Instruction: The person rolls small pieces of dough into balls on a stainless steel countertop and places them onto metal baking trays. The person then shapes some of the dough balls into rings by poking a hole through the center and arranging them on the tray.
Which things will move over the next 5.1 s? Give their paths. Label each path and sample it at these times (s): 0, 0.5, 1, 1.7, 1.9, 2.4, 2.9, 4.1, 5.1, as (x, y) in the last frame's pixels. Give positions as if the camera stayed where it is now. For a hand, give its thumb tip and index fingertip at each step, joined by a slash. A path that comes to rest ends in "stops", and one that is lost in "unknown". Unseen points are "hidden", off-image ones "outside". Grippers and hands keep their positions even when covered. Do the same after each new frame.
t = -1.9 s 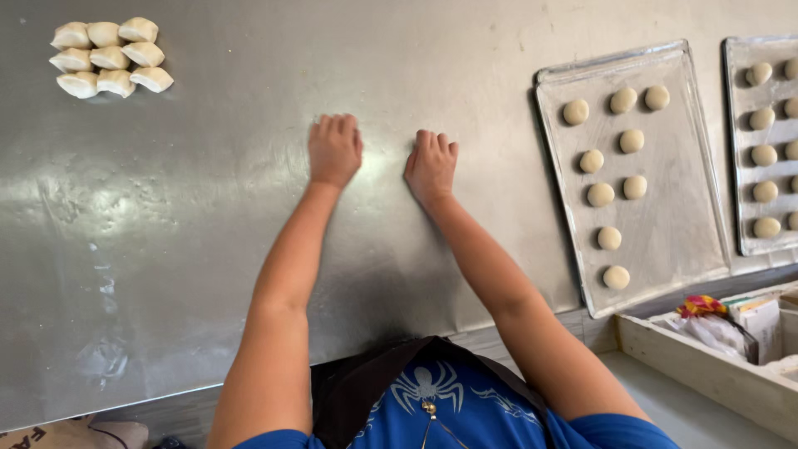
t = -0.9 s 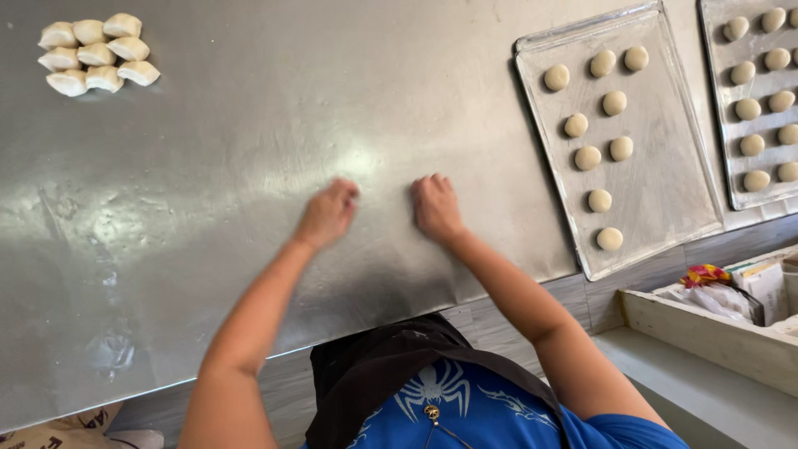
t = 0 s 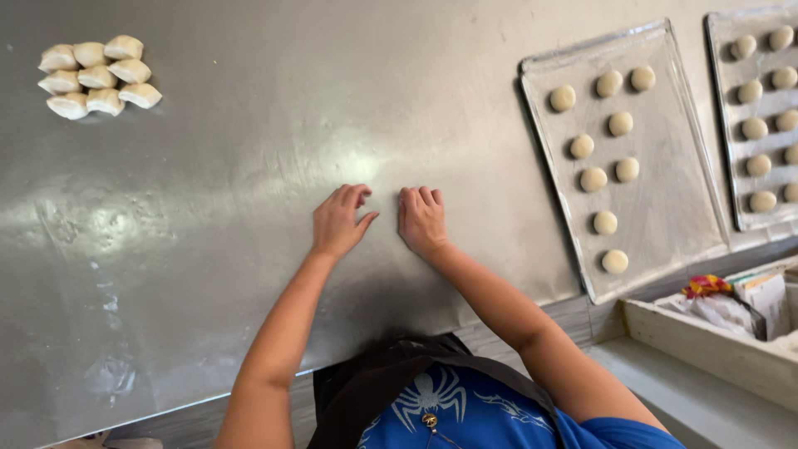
small dough ball: hidden (285, 163) (314, 168) (352, 175) (308, 194) (333, 207) hidden (538, 220) (622, 270)
small dough ball: hidden hidden hidden hidden hidden (408, 196) hidden (589, 202) (629, 319)
left hand: (371, 211)/(366, 194) (302, 165)/(291, 149) (352, 165)/(357, 147) (352, 176)/(351, 163) (326, 181)/(308, 168) (340, 208)/(334, 181) (379, 190)/(345, 149) (528, 218)/(519, 199) (553, 233)/(544, 223)
right hand: (404, 203)/(403, 196) (432, 152)/(434, 148) (400, 172)/(400, 163) (401, 172)/(401, 166) (414, 169)/(416, 161) (411, 190)/(414, 172) (388, 173)/(394, 143) (569, 196)/(572, 175) (544, 271)/(554, 247)

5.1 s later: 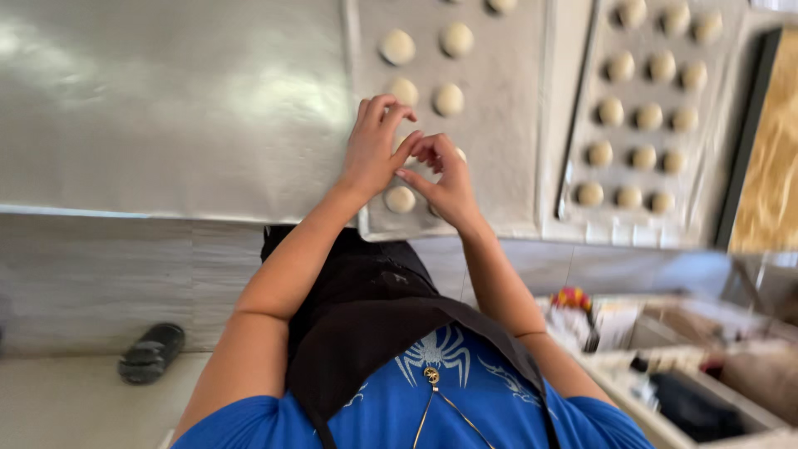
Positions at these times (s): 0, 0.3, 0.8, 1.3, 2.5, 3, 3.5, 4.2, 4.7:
left hand: (419, 136)/(412, 119) (242, 129)/(231, 115) (110, 138)/(96, 125) (132, 148)/(124, 137) (194, 119)/(207, 110) (258, 65)/(253, 51) (296, 99)/(297, 92) (305, 92)/(306, 85) (276, 129)/(278, 117)
right hand: (399, 173)/(416, 150) (269, 152)/(269, 130) outside outside (302, 123)/(306, 129) (304, 95)/(306, 79) (307, 112)/(306, 96) (316, 104)/(318, 88) (294, 144)/(303, 131)

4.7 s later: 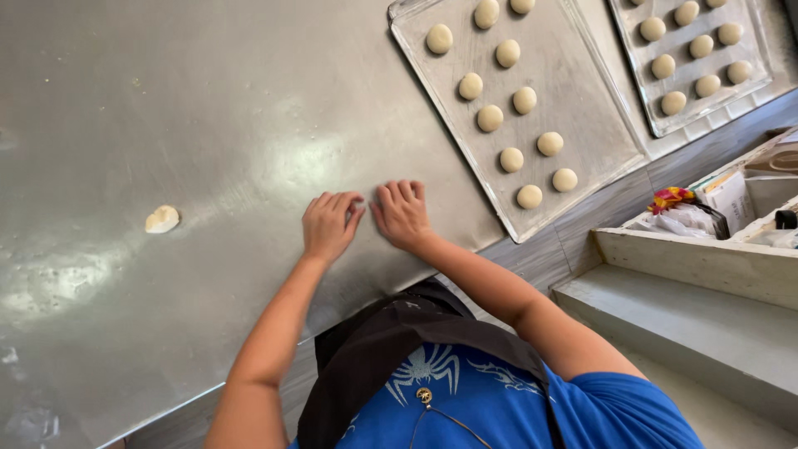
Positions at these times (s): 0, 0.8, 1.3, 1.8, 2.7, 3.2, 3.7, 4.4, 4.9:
small dough piece: hidden hidden (317, 185) (314, 185) (308, 186) (308, 204) (307, 223) (500, 80) (631, 22)
small dough piece: hidden hidden hidden hidden (397, 166) (398, 180) (398, 193) (557, 116) (585, 53)
left hand: (357, 208)/(354, 198) (379, 169)/(377, 161) (338, 183)/(325, 161) (325, 128)/(309, 104) (320, 194)/(311, 174) (335, 163)/(293, 140) (284, 178)/(282, 171) (490, 89)/(481, 65) (516, 23)/outside
right hand: (380, 211)/(382, 196) (386, 171)/(385, 158) (396, 172)/(393, 155) (404, 126)/(403, 112) (395, 179)/(391, 158) (367, 145)/(387, 106) (399, 161)/(398, 154) (538, 119)/(556, 107) (514, 79)/(532, 64)

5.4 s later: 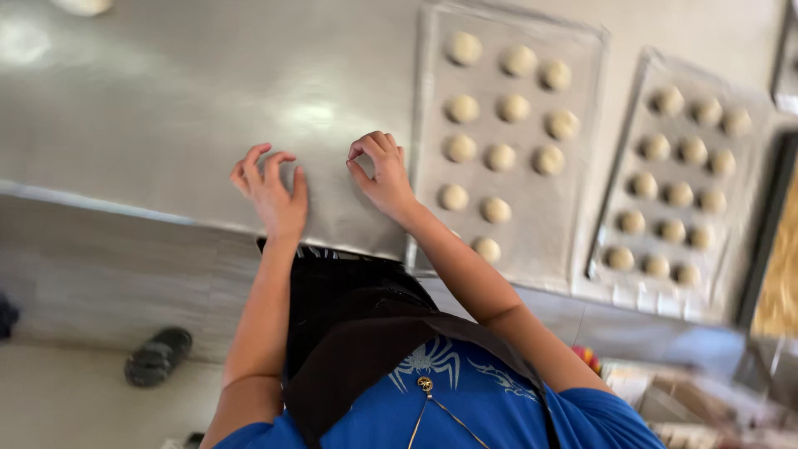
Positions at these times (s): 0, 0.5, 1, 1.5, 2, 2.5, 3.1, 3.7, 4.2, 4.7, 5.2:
small dough piece: (84, 5) (172, 63) (248, 113) hidden hidden hidden hidden hidden hidden (266, 61) hidden
small dough piece: hidden hidden outside (378, 219) hidden hidden hidden hidden hidden hidden hidden
left hand: (300, 170)/(292, 160) (232, 88)/(221, 81) (248, 116)/(229, 106) (304, 161)/(314, 158) (311, 62)/(315, 48) (339, 36)/(341, 31) (323, 92)/(327, 85) (318, 142)/(327, 129) (277, 164)/(288, 142) (273, 67)/(272, 35) (329, 75)/(332, 58)
right hand: (351, 165)/(354, 157) (221, 87)/(217, 80) outside (387, 203)/(392, 207) (417, 160)/(426, 160) (411, 121)/(419, 112) (352, 142)/(355, 132) (337, 161)/(339, 151) (335, 182)/(335, 176) (397, 133)/(399, 132) (349, 111)/(350, 98)

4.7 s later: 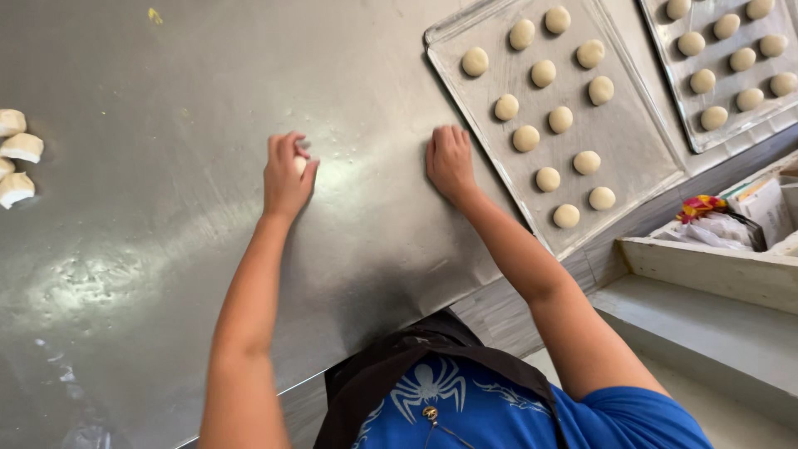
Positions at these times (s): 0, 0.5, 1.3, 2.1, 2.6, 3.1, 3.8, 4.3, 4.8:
small dough piece: (299, 165) hidden hidden hidden hidden (323, 192) hidden hidden (301, 211)
small dough piece: hidden hidden hidden hidden hidden (409, 183) (403, 223) (399, 213) (395, 202)
left hand: (315, 163)/(302, 139) (357, 137)/(353, 123) (337, 140)/(333, 127) (328, 152)/(325, 134) (387, 200)/(386, 191) (335, 195)/(326, 186) (353, 226)/(324, 189) (345, 204)/(320, 177) (302, 219)/(292, 206)
right hand: (433, 142)/(434, 140) (389, 152)/(385, 141) (385, 158)/(383, 152) (406, 140)/(405, 134) (393, 190)/(393, 183) (412, 189)/(407, 181) (389, 200)/(395, 182) (357, 206)/(369, 167) (398, 209)/(397, 193)

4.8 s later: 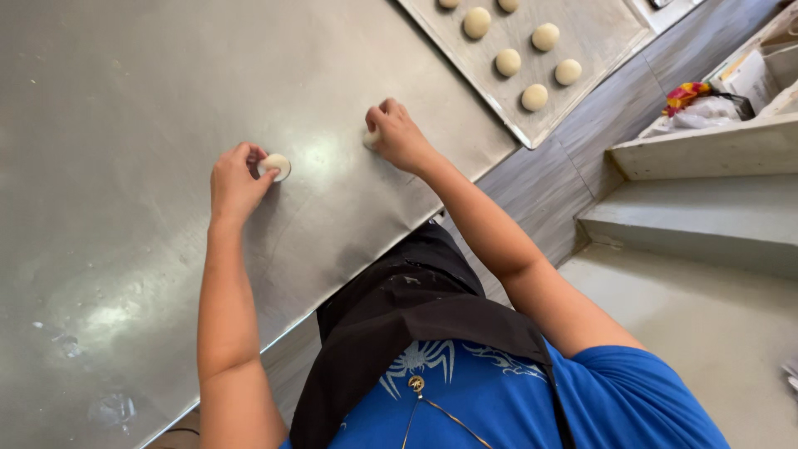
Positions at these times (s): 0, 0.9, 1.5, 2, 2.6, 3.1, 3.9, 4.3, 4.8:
small dough ball: (545, 36) (545, 36) (545, 36) (545, 36) (494, 82) (444, 43) outside outside outside
small dough ball: (567, 71) (567, 71) (567, 71) (567, 71) (515, 127) (461, 93) outside outside outside
small dough piece: (276, 167) (500, 48) (509, 59) (509, 59) (504, 76) (486, 29) outside outside outside
small dough piece: (372, 137) (522, 75) (536, 89) (536, 89) (523, 114) (506, 74) outside outside outside
metal baking tray: (530, 37) (530, 37) (517, 5) (511, 20) (507, 7) outside outside outside outside
left hand: (278, 173)/(265, 162) (508, 45)/(505, 28) (433, 127)/(413, 112) (393, 147)/(372, 142) (371, 153)/(350, 134) (346, 111)/(323, 92) outside outside (399, 219)/(379, 184)
right hand: (377, 145)/(372, 127) (522, 77)/(535, 64) (547, 49)/(548, 33) (539, 51)/(543, 42) (530, 51)/(536, 67) (551, 75)/(522, 65) outside outside (395, 195)/(353, 176)

